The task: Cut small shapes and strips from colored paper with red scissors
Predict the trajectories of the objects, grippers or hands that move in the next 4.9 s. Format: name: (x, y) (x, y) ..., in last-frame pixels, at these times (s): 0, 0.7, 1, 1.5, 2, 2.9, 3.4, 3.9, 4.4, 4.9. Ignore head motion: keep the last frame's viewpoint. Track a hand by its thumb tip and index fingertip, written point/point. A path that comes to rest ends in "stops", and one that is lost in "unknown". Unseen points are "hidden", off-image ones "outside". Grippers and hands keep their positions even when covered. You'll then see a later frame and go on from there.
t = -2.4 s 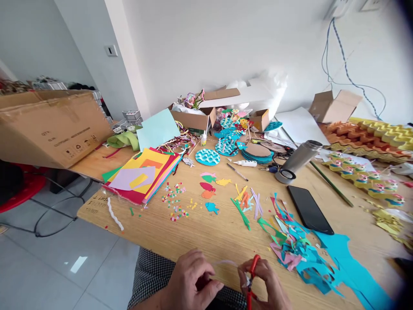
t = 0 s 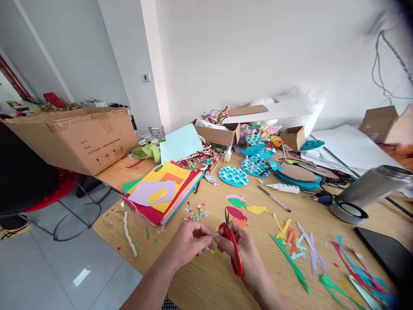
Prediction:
red-handled scissors: (232, 242) (229, 246) (228, 248) (228, 248) (227, 248) (227, 248) (227, 249) (243, 275) outside outside
lavender paper strip: (212, 237) (208, 225) (209, 225) (207, 233) (207, 234) (208, 234) (208, 235) (223, 255) (285, 284) (305, 300)
left hand: (217, 238)/(214, 242) (215, 216)/(213, 220) (215, 218)/(213, 222) (216, 221)/(214, 226) (216, 222)/(214, 226) (216, 222)/(213, 227) (216, 222)/(213, 227) (234, 242)/(233, 249) (295, 292)/(284, 297) (317, 309)/outside
right hand: (211, 237)/(222, 235) (217, 232)/(219, 249) (214, 236)/(221, 251) (213, 237)/(222, 251) (213, 234)/(220, 252) (212, 235)/(221, 252) (211, 236)/(221, 251) (228, 255)/(236, 277) (280, 299)/outside outside

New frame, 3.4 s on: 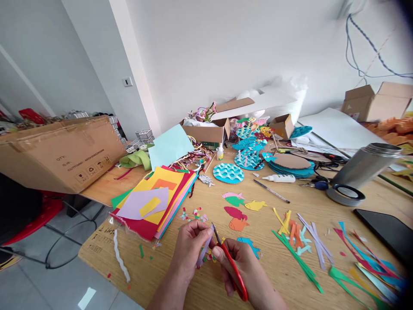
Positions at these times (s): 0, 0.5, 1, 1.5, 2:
red-handled scissors: (228, 258) (249, 287) outside outside outside
lavender paper strip: (206, 245) (224, 267) (295, 292) (319, 307) (296, 300)
left hand: (213, 228)/(210, 235) (234, 249)/(234, 258) (307, 302)/(295, 307) outside (302, 308)/outside
right hand: (208, 247)/(222, 261) (229, 267)/(242, 290) outside outside outside

